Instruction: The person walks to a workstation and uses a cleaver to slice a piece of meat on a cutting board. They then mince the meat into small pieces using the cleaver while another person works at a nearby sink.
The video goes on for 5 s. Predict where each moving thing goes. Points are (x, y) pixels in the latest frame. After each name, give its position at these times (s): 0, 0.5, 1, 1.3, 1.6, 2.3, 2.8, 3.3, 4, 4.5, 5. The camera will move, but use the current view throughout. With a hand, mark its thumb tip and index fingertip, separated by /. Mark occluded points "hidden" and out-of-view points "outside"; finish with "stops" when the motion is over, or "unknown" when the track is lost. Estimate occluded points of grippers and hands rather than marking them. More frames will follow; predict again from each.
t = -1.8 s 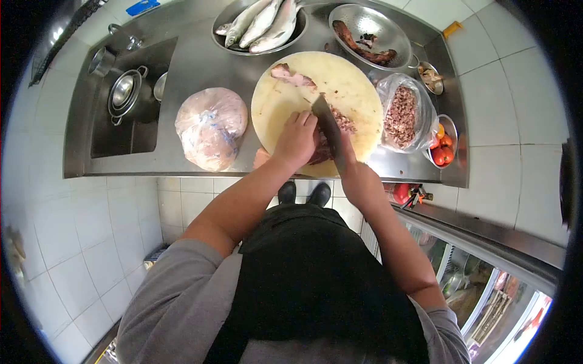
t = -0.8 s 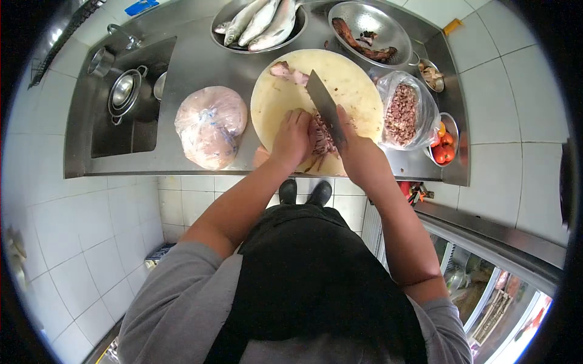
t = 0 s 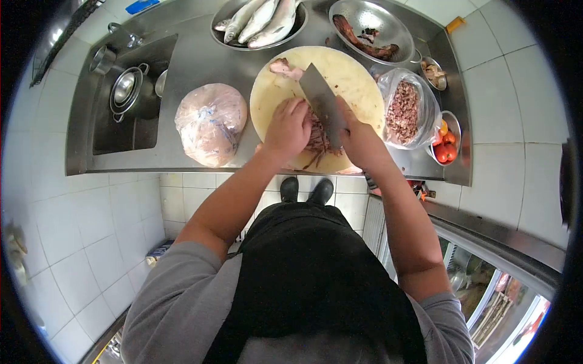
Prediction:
steel cleaver: (322, 104) (344, 118) (324, 130) (314, 122) (322, 135) (323, 142) (319, 121) (303, 116) (319, 142) (313, 136) (304, 112)
pile of chopped meat: (318, 138) (321, 131) (332, 125) (332, 125) (333, 126) (332, 126) (323, 130) (331, 127) (330, 126) (330, 126) (325, 125)
left hand: (308, 120)/(306, 106) (318, 153)/(306, 118) (308, 132)/(306, 122) (306, 132)/(305, 121) (304, 132)/(304, 121) (306, 134)/(305, 124) (301, 132)/(301, 122) (301, 136)/(300, 123) (298, 133)/(298, 122) (300, 135)/(297, 125) (303, 142)/(295, 127)
right hand: (344, 133)/(341, 97) (365, 156)/(368, 116) (349, 177)/(343, 134) (338, 170)/(333, 131) (348, 183)/(342, 143) (344, 183)/(339, 142) (346, 167)/(341, 121) (327, 160)/(323, 125) (343, 183)/(339, 146) (344, 182)/(334, 141) (331, 143)/(324, 105)

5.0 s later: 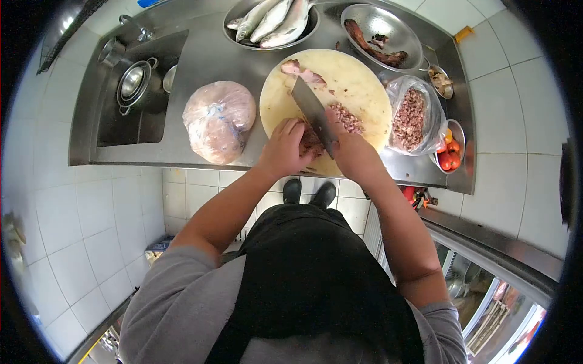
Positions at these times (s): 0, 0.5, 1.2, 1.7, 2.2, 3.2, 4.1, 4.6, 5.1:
steel cleaver: (314, 114) (335, 130) (322, 147) (322, 130) (316, 147) (314, 154) (303, 148) (330, 147) (344, 146)
left hand: (311, 144)/(304, 128) (317, 153)/(305, 123) (311, 146)/(307, 135) (303, 140)/(300, 131) (305, 152)/(302, 137) (299, 157)/(296, 145) (281, 153)/(281, 145) (295, 155)/(289, 147) (295, 145)/(289, 135)
right hand: (339, 145)/(334, 107) (356, 168)/(357, 132) (348, 198)/(342, 152) (348, 177)/(346, 136) (344, 198)/(337, 155) (345, 203)/(337, 163) (332, 194)/(324, 155) (355, 200)/(354, 158) (364, 190)/(370, 153)

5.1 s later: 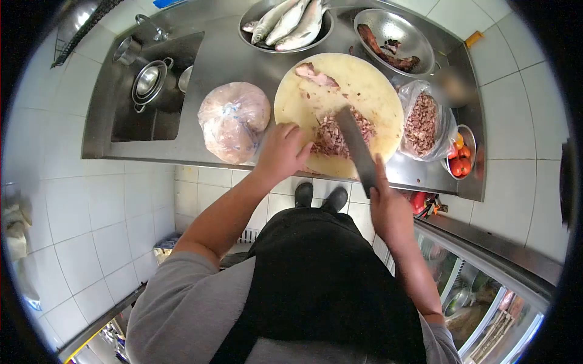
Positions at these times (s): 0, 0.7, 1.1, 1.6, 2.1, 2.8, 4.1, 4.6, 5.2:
steel cleaver: (356, 148) (368, 131) (390, 153) (360, 128) (433, 141) (426, 136) (383, 139) (335, 155) (453, 172)
pile of chopped meat: (342, 133) (340, 136) (356, 136) (344, 127) (437, 112) (325, 135) (332, 135) (328, 133) (431, 114)
left hand: (307, 146)/(302, 136) (326, 119)/(318, 91) (363, 153)/(355, 105) (366, 128)/(366, 115) (449, 121)/(453, 108) (335, 102)/(327, 95) (337, 160)/(327, 118) (338, 128)/(321, 111) (436, 113)/(435, 112)
right hand: (375, 193)/(381, 156) (398, 163)/(390, 151) (392, 179)/(390, 183) (349, 160)/(348, 159) (425, 148)/(424, 147) (436, 161)/(432, 160) (394, 163)/(390, 162) (338, 177)/(338, 183) (446, 197)/(444, 200)

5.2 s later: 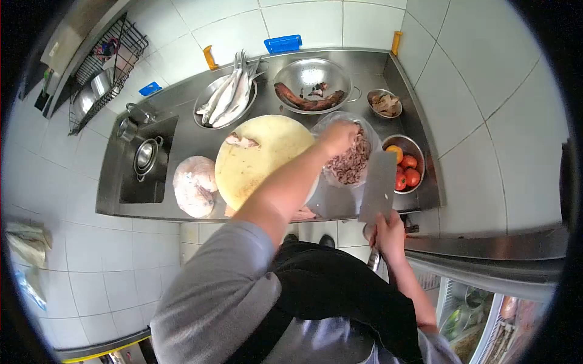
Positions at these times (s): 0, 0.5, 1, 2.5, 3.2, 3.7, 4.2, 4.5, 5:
steel cleaver: (379, 187) (333, 183) (312, 182) (269, 184) (260, 166) (264, 177) (259, 174) (268, 186) (258, 176)
pink chunk of meat: (241, 141) (247, 148) (274, 183) (259, 182) stops
left hand: (351, 135)/(352, 135) (242, 155)/(241, 148) (267, 198)/(263, 186) (259, 186)/(256, 180) stops
right hand: (378, 214)/(378, 217) (352, 211)/(355, 208) (331, 200)/(334, 197) (289, 210)/(295, 207) (278, 190)/(282, 186) (282, 203)/(286, 199) (280, 202)/(284, 196) (289, 215)/(295, 210) (276, 201)/(281, 196)

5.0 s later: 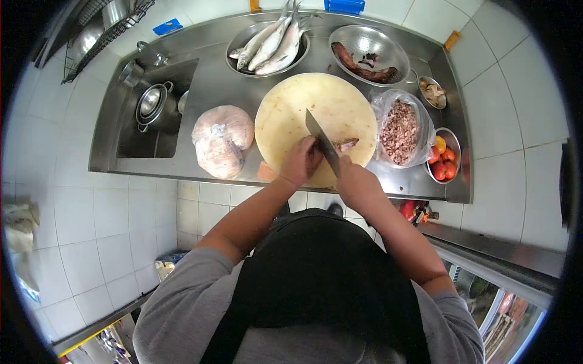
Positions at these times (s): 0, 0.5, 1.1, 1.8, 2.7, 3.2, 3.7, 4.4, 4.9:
steel cleaver: (322, 141) (321, 137) (324, 155) (328, 149) (327, 147) (325, 146) (346, 134) (379, 166) (365, 143)
pink chunk of meat: (315, 147) (315, 146) (317, 144) (314, 146) (316, 148) (314, 149) (320, 143) (310, 141) (304, 139)
left hand: (319, 151)/(315, 142) (318, 152)/(316, 142) (315, 153)/(312, 146) (314, 154)/(314, 145) (317, 152)/(315, 140) (315, 152)/(314, 141) (320, 148)/(315, 135) (335, 147)/(336, 134) (338, 155)/(337, 150)
right hand: (343, 174)/(347, 168) (341, 170)/(344, 165) (345, 189)/(346, 183) (353, 185)/(354, 180) (352, 181)/(354, 173) (347, 176)/(351, 170) (363, 175)/(367, 168) (387, 196)/(393, 196) (381, 194)/(386, 157)

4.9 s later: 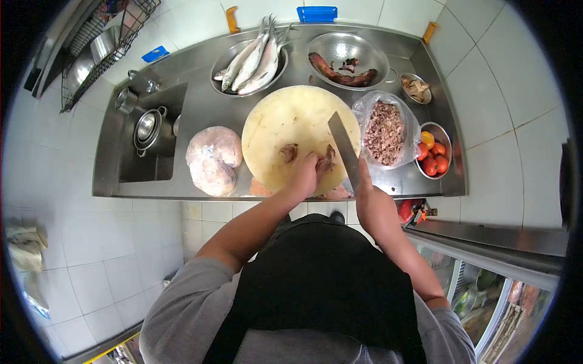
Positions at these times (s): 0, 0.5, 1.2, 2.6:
steel cleaver: (344, 148) (336, 150) (340, 146) (332, 160)
left hand: (322, 164)/(321, 159) (324, 168)/(322, 166) (319, 169)/(317, 164) (312, 172)/(312, 167)
right hand: (365, 196)/(366, 160) (360, 194)/(355, 153) (362, 190)/(362, 152) (355, 198)/(350, 163)

